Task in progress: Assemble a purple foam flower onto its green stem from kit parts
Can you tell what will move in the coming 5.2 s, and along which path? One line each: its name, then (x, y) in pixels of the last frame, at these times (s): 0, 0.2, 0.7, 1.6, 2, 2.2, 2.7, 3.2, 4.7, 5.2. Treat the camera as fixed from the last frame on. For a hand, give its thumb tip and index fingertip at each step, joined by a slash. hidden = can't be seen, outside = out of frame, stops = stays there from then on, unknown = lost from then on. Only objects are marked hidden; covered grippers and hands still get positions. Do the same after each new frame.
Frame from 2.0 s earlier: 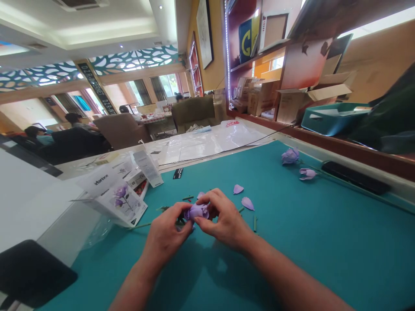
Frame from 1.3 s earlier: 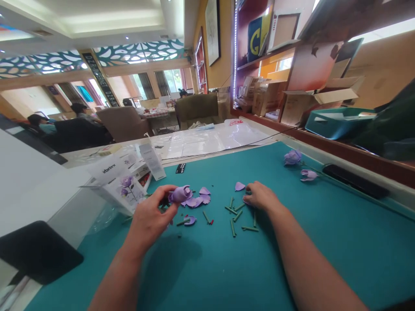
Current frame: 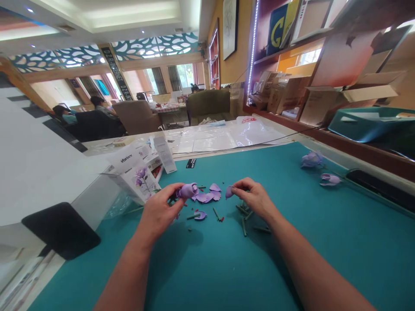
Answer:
purple flower on green stem: (184, 193) (186, 194) (189, 195) (195, 190) (200, 192) (200, 193) (200, 194) (201, 194) (199, 195) (199, 192)
purple petal: (229, 192) (226, 188) (212, 199) (208, 200) (210, 197) (209, 198) (209, 198) (209, 198) hidden hidden
purple petal: (252, 185) (252, 185) (252, 185) (252, 185) (252, 185) (252, 185) (252, 185) (252, 185) (227, 189) (212, 195)
left hand: (184, 198)/(186, 188) (185, 198)/(189, 189) (185, 201)/(192, 190) (189, 194)/(198, 186) (194, 197)/(199, 190) (194, 198)/(198, 195) (195, 199)/(197, 197) (195, 200)/(197, 198) (197, 202)/(196, 198) (198, 197)/(196, 194)
right hand: (232, 189)/(232, 192) (230, 186)/(231, 191) (219, 203)/(222, 207) (217, 204)/(218, 210) (218, 202)/(218, 207) (218, 203)/(218, 208) (216, 203)/(218, 210) (216, 202)/(215, 208) (233, 193)/(232, 195) (219, 201)/(216, 204)

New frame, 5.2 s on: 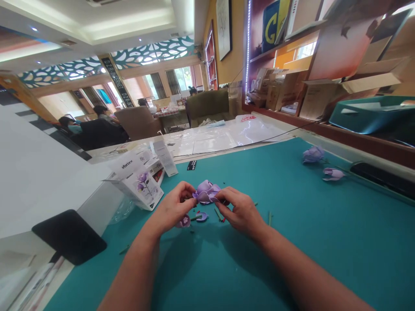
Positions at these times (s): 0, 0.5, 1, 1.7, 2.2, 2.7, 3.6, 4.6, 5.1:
purple flower on green stem: (198, 194) (204, 187) (209, 187) (210, 188) (210, 188) (210, 182) (214, 180) (199, 183) (188, 182)
purple petal: (211, 196) (217, 193) (222, 191) (221, 192) (221, 193) hidden hidden hidden hidden
purple petal: (216, 187) (216, 187) (216, 187) (216, 187) (216, 187) (216, 187) (216, 187) (216, 187) (214, 177)
left hand: (198, 199)/(196, 196) (202, 191)/(200, 188) (208, 191)/(203, 187) (211, 192)/(205, 189) (209, 192)/(204, 188) (213, 181)/(209, 176) (213, 170)/(217, 178) (201, 183)/(200, 179) (190, 183)/(189, 180)
right hand: (218, 201)/(215, 205) (221, 195)/(221, 200) (225, 193)/(224, 199) (225, 193)/(224, 201) (224, 193)/(222, 197) (201, 225)/(198, 216) (198, 237)/(203, 240) (224, 196)/(221, 201) (213, 192)/(212, 190)

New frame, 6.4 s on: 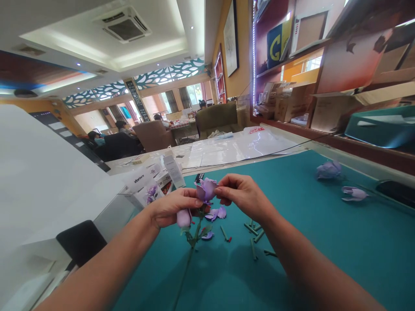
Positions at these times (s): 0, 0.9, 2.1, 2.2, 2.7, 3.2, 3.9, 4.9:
purple flower on green stem: (204, 203) (207, 205) (208, 208) (208, 208) (199, 195) (193, 190) stops
left hand: (206, 206)/(206, 202) (208, 209)/(206, 206) (209, 212)/(206, 207) (209, 211)/(207, 208) (201, 197)/(196, 195) (195, 190)/(190, 187) (196, 190)/(194, 189) (196, 192)/(191, 191)
right hand: (214, 190)/(219, 194) (218, 195)/(220, 198) (218, 197)/(220, 202) (218, 197)/(220, 202) (208, 196)/(214, 208) (190, 215)/(193, 222) (195, 214)/(197, 223) (192, 217)/(196, 225)

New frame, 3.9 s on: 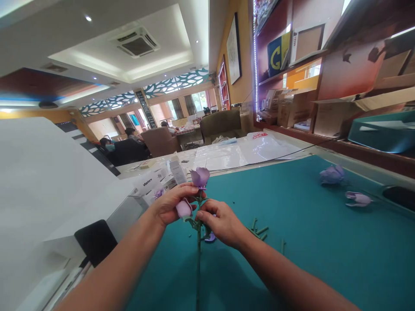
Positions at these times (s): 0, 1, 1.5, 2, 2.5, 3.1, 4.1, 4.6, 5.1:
purple flower on green stem: (200, 192) (198, 193) (203, 190) (204, 188) (203, 191) (195, 197) (197, 201) (198, 203) (202, 206)
purple petal: hidden hidden hidden hidden hidden hidden (226, 217) (222, 194) (208, 192)
left hand: (199, 193)/(197, 191) (200, 193)/(195, 193) (195, 201)/(199, 194) (190, 203)/(187, 192) (202, 196)/(198, 186) (194, 196)/(200, 192) (197, 200)/(205, 198) (197, 203)/(204, 205) (200, 206)/(208, 205)
right hand: (198, 214)/(200, 222) (196, 216)/(199, 224) (199, 208)/(199, 214) (200, 207)/(203, 212) (197, 211)/(199, 217) (193, 219)/(195, 225) (231, 216)/(226, 219) (221, 194)/(221, 199) (209, 189)/(212, 193)

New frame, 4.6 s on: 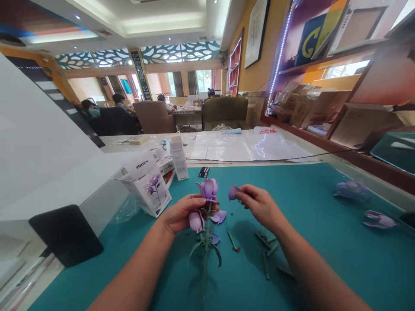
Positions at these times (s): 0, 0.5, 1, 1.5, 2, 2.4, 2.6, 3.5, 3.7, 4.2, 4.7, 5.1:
purple flower on green stem: (209, 202) (213, 207) (215, 208) stops
purple petal: (233, 193) (224, 190) (220, 195) (220, 197) (220, 198) (220, 198) (219, 198) hidden hidden hidden hidden hidden
left hand: (208, 202)/(215, 204) (212, 206)/(220, 205) (214, 209)/(222, 206) (216, 209)/(222, 209) (218, 210)/(223, 210) (219, 210)/(223, 211) (219, 210)/(222, 212) (220, 211)/(224, 214) (217, 211)/(223, 214) (217, 209)/(223, 214) (214, 208)/(220, 212) (215, 210)/(223, 214)
right hand: (235, 194)/(233, 199) (229, 188)/(230, 192) (225, 192)/(228, 197) (225, 194)/(228, 199) (226, 197)/(228, 201) (226, 197)/(229, 199) (226, 198)/(230, 198) (232, 189)/(237, 198) (227, 224)/(237, 237) (208, 242)/(219, 255) (210, 240)/(221, 253) (211, 239)/(220, 252)

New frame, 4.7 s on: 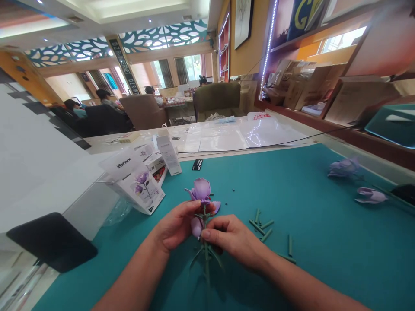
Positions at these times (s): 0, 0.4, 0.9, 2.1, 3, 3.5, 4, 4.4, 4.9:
purple flower on green stem: (204, 204) (204, 205) (206, 206) (195, 205) (202, 214) (206, 216) (209, 216) (212, 218) (213, 218)
purple petal: (215, 206) (215, 206) (215, 206) (213, 208) (219, 196) (221, 195) (218, 200) stops
left hand: (202, 202)/(209, 206) (204, 205)/(212, 208) (205, 205)/(215, 209) (195, 202)/(206, 204) (202, 213)/(210, 212) (207, 214)/(212, 212) (209, 214)/(216, 212) (212, 215)/(218, 215) (214, 216)/(220, 216)
right hand: (198, 236)/(210, 247) (200, 235)/(210, 246) (202, 234)/(213, 244) (226, 207)/(216, 207) (220, 197)/(224, 200) (221, 191)/(223, 192) (219, 196)/(219, 197) stops

